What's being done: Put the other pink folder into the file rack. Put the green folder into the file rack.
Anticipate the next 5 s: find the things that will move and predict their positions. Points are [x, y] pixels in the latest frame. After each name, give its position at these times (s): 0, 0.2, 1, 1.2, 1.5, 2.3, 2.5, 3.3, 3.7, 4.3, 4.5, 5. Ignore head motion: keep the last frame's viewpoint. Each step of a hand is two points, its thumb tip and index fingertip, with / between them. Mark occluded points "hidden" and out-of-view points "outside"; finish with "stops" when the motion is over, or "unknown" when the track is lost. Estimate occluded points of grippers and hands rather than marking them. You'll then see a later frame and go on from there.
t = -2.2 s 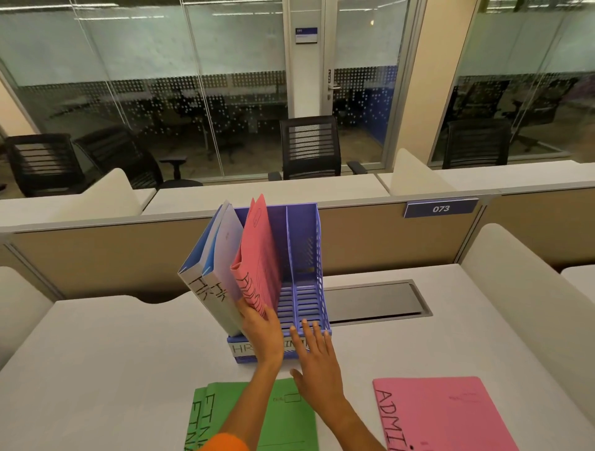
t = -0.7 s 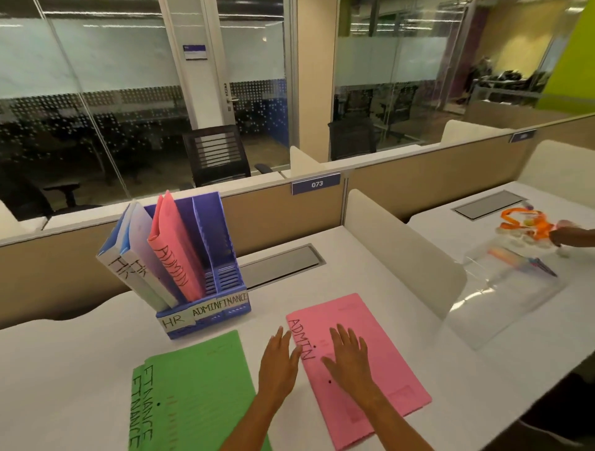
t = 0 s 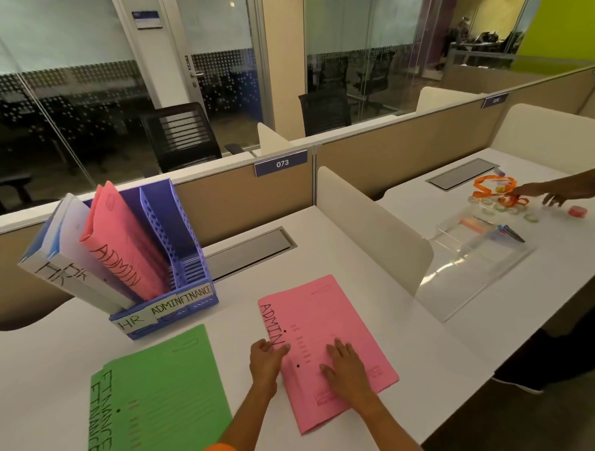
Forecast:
pink ADMIN folder: [325, 346] [325, 347] [283, 297] [260, 294] [225, 292] [99, 251] [83, 226] [119, 220] [140, 243] [134, 244] stops
left hand: [290, 349]/[267, 344] [294, 346]/[282, 345] [256, 311]/[238, 296] [229, 307]/[204, 295] [190, 296]/[159, 291] [92, 275]/[61, 270] [95, 250]/[66, 247] [135, 246]/[114, 243] [157, 266]/[138, 267] [165, 312]/[149, 304] [162, 344]/[151, 333] [145, 423]/[138, 407]
right hand: [322, 363]/[330, 343] [323, 361]/[329, 344] [319, 296]/[331, 294] [296, 292]/[296, 294] [257, 290]/[253, 294] [191, 286]/[194, 264] [175, 299]/[179, 269] [170, 318]/[185, 296] [172, 309]/[189, 291] [172, 328]/[186, 295] [173, 350]/[186, 312] [187, 408]/[198, 362]

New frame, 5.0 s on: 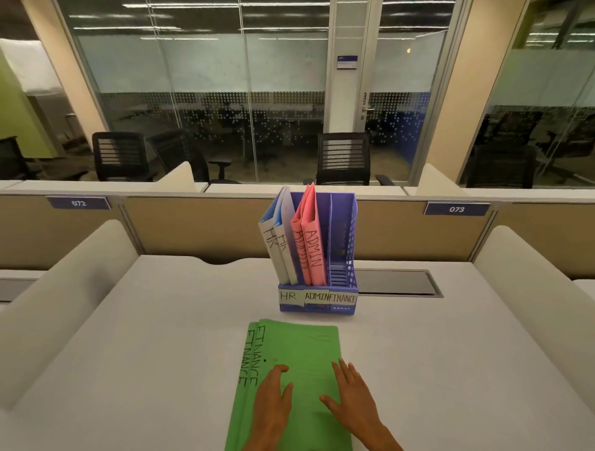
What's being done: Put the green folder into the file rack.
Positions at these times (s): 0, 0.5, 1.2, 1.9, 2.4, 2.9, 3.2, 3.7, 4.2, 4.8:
green FINANCE folder: [302, 386] [294, 399] [304, 391] [359, 359] [331, 278] [330, 199] [338, 193] [339, 211] [339, 227] [335, 233]
left hand: [290, 386]/[287, 369] [250, 406]/[245, 397] [280, 373]/[277, 376] [332, 370]/[331, 350] [312, 287]/[307, 276] [325, 221]/[320, 214] [331, 220]/[330, 215] [332, 241]/[328, 236] [335, 259]/[331, 254] [326, 298]/[320, 285]
right hand: [320, 395]/[335, 360] [317, 427]/[341, 396] [329, 416]/[347, 402] [390, 361]/[387, 357] [376, 301]/[377, 295] [343, 306]/[350, 285] [345, 302]/[351, 280] [337, 313]/[346, 288] [336, 310]/[346, 285] [334, 316]/[348, 289]

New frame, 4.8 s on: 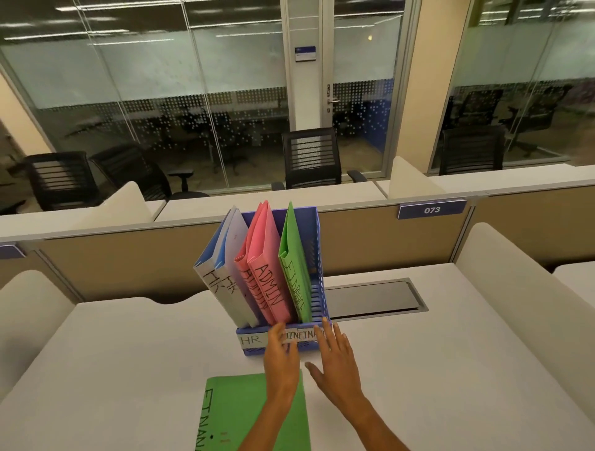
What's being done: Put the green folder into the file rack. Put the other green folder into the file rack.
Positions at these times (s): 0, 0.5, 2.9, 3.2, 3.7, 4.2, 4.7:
green FINANCE folder: [246, 417] [246, 417] [353, 300] [332, 287] [329, 262] [347, 261] [330, 248]
left hand: [291, 343]/[283, 327] [229, 441]/[221, 418] [367, 368]/[350, 340] [358, 321]/[339, 302] [342, 285]/[336, 277] [302, 351]/[284, 322] [304, 357]/[291, 342]
right hand: [305, 363]/[317, 326] outside/[297, 404] [318, 376]/[335, 339] [328, 367]/[348, 337] [312, 336]/[331, 314] [344, 306]/[343, 305] [326, 291]/[326, 296]

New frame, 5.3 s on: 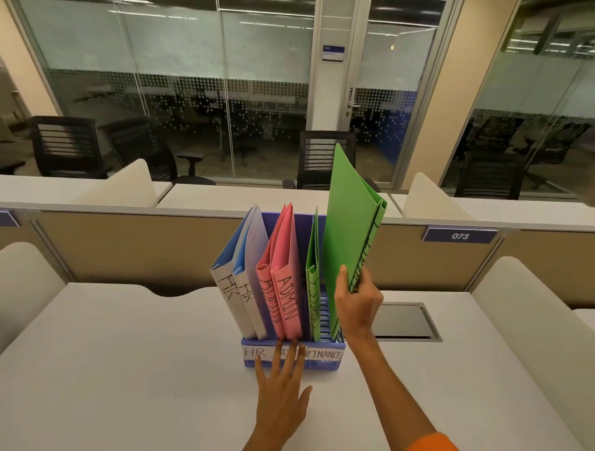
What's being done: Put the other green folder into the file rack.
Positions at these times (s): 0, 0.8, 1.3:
green FINANCE folder: [351, 237] [335, 251] [330, 273]
right hand: [343, 269]/[343, 266] [329, 284]/[333, 288] [320, 317]/[332, 307]

